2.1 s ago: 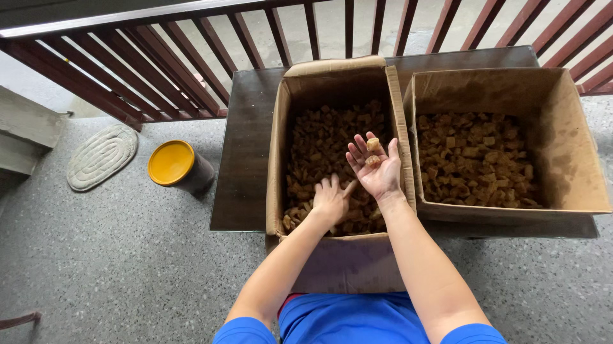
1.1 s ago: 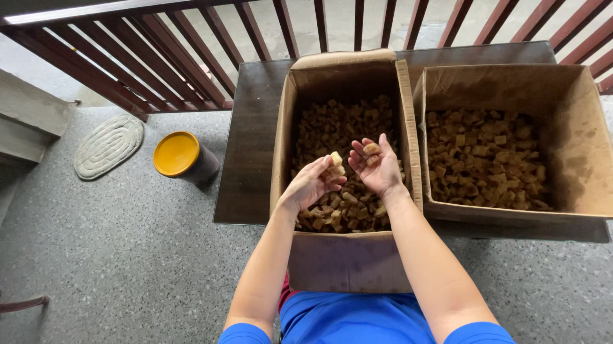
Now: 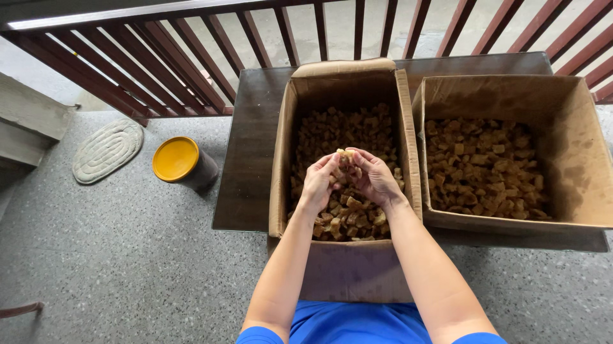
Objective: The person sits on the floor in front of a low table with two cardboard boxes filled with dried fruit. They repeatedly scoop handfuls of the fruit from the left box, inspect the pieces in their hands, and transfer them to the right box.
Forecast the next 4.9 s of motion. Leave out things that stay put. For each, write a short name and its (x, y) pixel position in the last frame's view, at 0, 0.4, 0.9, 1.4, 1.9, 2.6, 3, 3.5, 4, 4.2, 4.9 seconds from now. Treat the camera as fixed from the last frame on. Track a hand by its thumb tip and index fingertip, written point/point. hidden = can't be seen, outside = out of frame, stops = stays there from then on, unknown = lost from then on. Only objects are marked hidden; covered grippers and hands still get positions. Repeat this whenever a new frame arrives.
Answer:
handful of dried fruit pieces: (351, 162) (362, 162) (364, 161) (384, 159) (373, 159) (372, 160) (370, 161) (364, 162) (352, 159) stops
left hand: (335, 154)/(344, 154) (342, 151)/(349, 147) (359, 138)/(361, 125) (355, 201)/(363, 188) (326, 178)/(329, 168) (357, 151)/(359, 145) (342, 158)/(340, 141) (351, 160)/(354, 160) (339, 149)/(340, 150) (349, 155)/(341, 149) (342, 158)/(344, 158)
right hand: (359, 153)/(349, 150) (381, 140)/(359, 142) (389, 147)/(361, 143) (400, 142)/(383, 142) (398, 142)/(375, 139) (393, 145)/(362, 140) (396, 145)/(368, 140) (376, 143)/(364, 140) (359, 149)/(352, 145) stops

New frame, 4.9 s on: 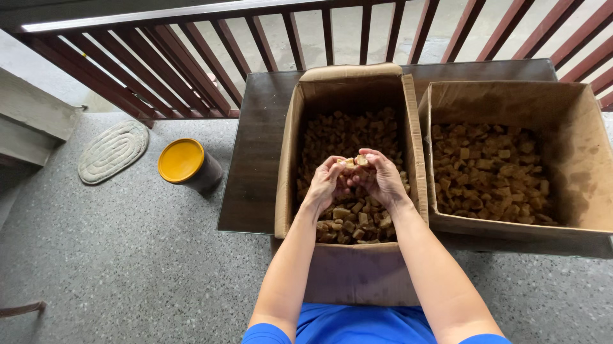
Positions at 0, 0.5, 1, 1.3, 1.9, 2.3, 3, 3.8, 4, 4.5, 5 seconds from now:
handful of dried fruit pieces: (355, 165) (374, 166) (375, 163) (372, 165) (371, 166) (371, 166) (373, 166) (498, 151) (506, 159) (475, 158) hidden
left hand: (347, 163)/(349, 163) (373, 164)/(367, 157) (365, 161)/(365, 157) (355, 151)/(352, 140) (333, 153)/(333, 142) (358, 146)/(351, 130) (362, 147)/(355, 135) (352, 189)/(344, 166) (398, 152)/(394, 145) (456, 136)/(450, 142) (368, 147)/(359, 136)
right hand: (367, 157)/(360, 151) (394, 151)/(370, 144) (403, 151)/(372, 142) (399, 153)/(369, 144) (398, 147)/(370, 144) (388, 149)/(362, 142) (391, 149)/(365, 142) (522, 135)/(508, 133) (530, 144)/(515, 144) (498, 135)/(479, 137) (451, 136)/(452, 133)

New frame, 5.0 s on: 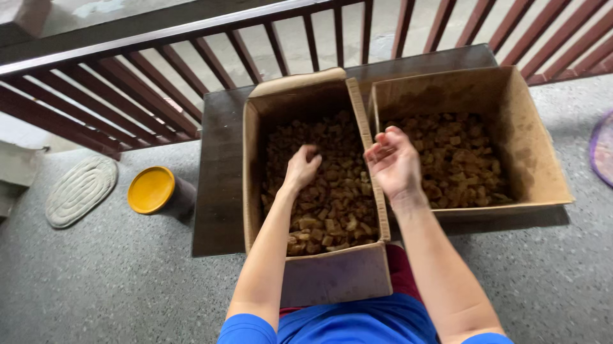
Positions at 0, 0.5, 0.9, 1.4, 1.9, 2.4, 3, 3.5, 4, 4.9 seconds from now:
handful of dried fruit pieces: hidden hidden hidden (296, 182) (318, 188) (325, 173) (325, 175) (320, 179) (321, 180) (326, 173)
left hand: (323, 155)/(315, 145) (323, 207)/(308, 184) (317, 218)/(308, 192) (279, 165)/(300, 164) (317, 175)/(323, 166) (274, 164)/(289, 155) (287, 166)/(297, 157) (304, 169)/(305, 159) (312, 172)/(313, 159) (319, 178)/(315, 173)
right hand: (391, 135)/(392, 132) (340, 162)/(340, 161) (339, 162)/(338, 163) (336, 159)/(328, 160) (332, 155)/(316, 161) (349, 149)/(323, 152) (343, 149)/(317, 154) (331, 161)/(310, 171) (330, 158)/(310, 169) (341, 153)/(317, 159)

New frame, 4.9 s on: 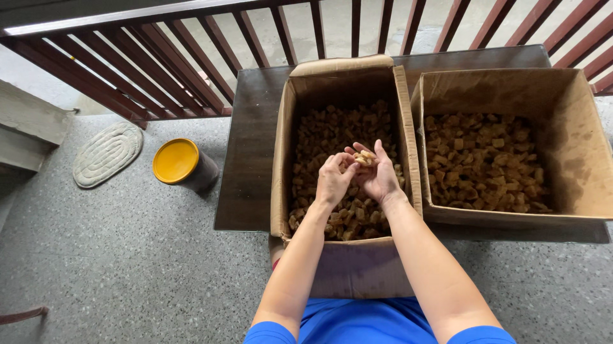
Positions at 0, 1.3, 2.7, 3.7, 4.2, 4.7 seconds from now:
left hand: (356, 164)/(352, 158) (356, 158)/(355, 146) (351, 144)/(355, 132) (345, 158)/(341, 144) (363, 219)/(356, 189) (324, 166)/(331, 161)
right hand: (382, 140)/(355, 144) (378, 139)/(351, 146) (402, 141)/(361, 137) (394, 137)/(377, 135) (386, 145)/(376, 136) (375, 145)/(367, 138)

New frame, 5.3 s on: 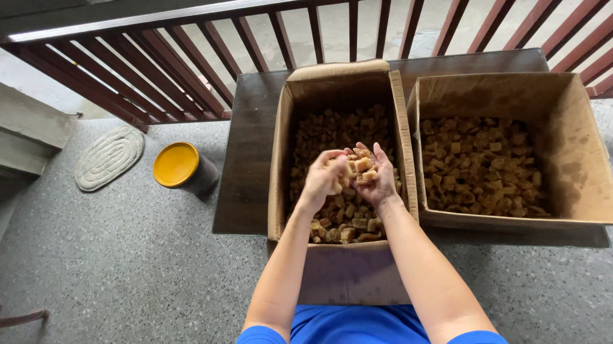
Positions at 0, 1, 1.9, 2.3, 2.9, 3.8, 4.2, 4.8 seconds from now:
handful of dried fruit pieces: (362, 166) (363, 165) (366, 165) (360, 166) (365, 164) (368, 164) (366, 164) (401, 151)
handful of dried fruit pieces: (336, 176) (320, 173) (326, 165) (336, 157) (337, 163) (343, 164) (343, 166) (322, 165)
left hand: (344, 155)/(345, 152) (312, 158)/(317, 155) (321, 159)/(319, 150) (342, 149)/(333, 132) (347, 161)/(347, 149) (350, 158)/(351, 151) (340, 144)/(346, 142) (311, 151)/(318, 150)
right hand: (378, 143)/(358, 143) (377, 144)/(359, 144) (379, 149)/(362, 145) (372, 147)/(350, 146) (379, 148)/(357, 143) (373, 147)/(371, 144) (385, 148)/(365, 143) (412, 131)/(402, 130)

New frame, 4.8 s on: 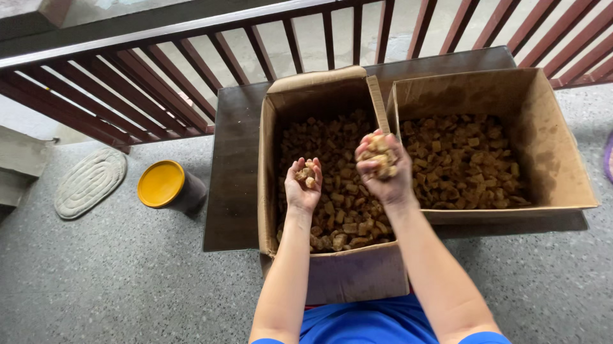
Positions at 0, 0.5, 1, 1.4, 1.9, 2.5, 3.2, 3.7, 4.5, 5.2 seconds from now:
handful of dried fruit pieces: (380, 156) (468, 151) hidden hidden hidden hidden hidden hidden hidden hidden
handful of dried fruit pieces: (306, 175) (424, 159) (388, 148) (340, 167) (339, 174) (343, 171) (361, 169) (352, 167) (344, 175) (347, 175)
left hand: (295, 162)/(301, 161) (426, 140)/(429, 136) (372, 129)/(388, 127) (326, 163)/(328, 141) (309, 157)/(313, 137) (296, 155)/(315, 140) (325, 215)/(308, 196) (319, 222)/(314, 201) (305, 166)/(319, 171) (303, 164)/(311, 160)
right hand: (388, 135)/(379, 135) (489, 134)/(473, 133) (443, 121)/(434, 118) (365, 151)/(343, 147) (356, 157)/(338, 158) (362, 153)/(341, 156) (374, 147)/(358, 153) (366, 145)/(351, 145) (357, 151)/(335, 157) (365, 152)/(342, 155)

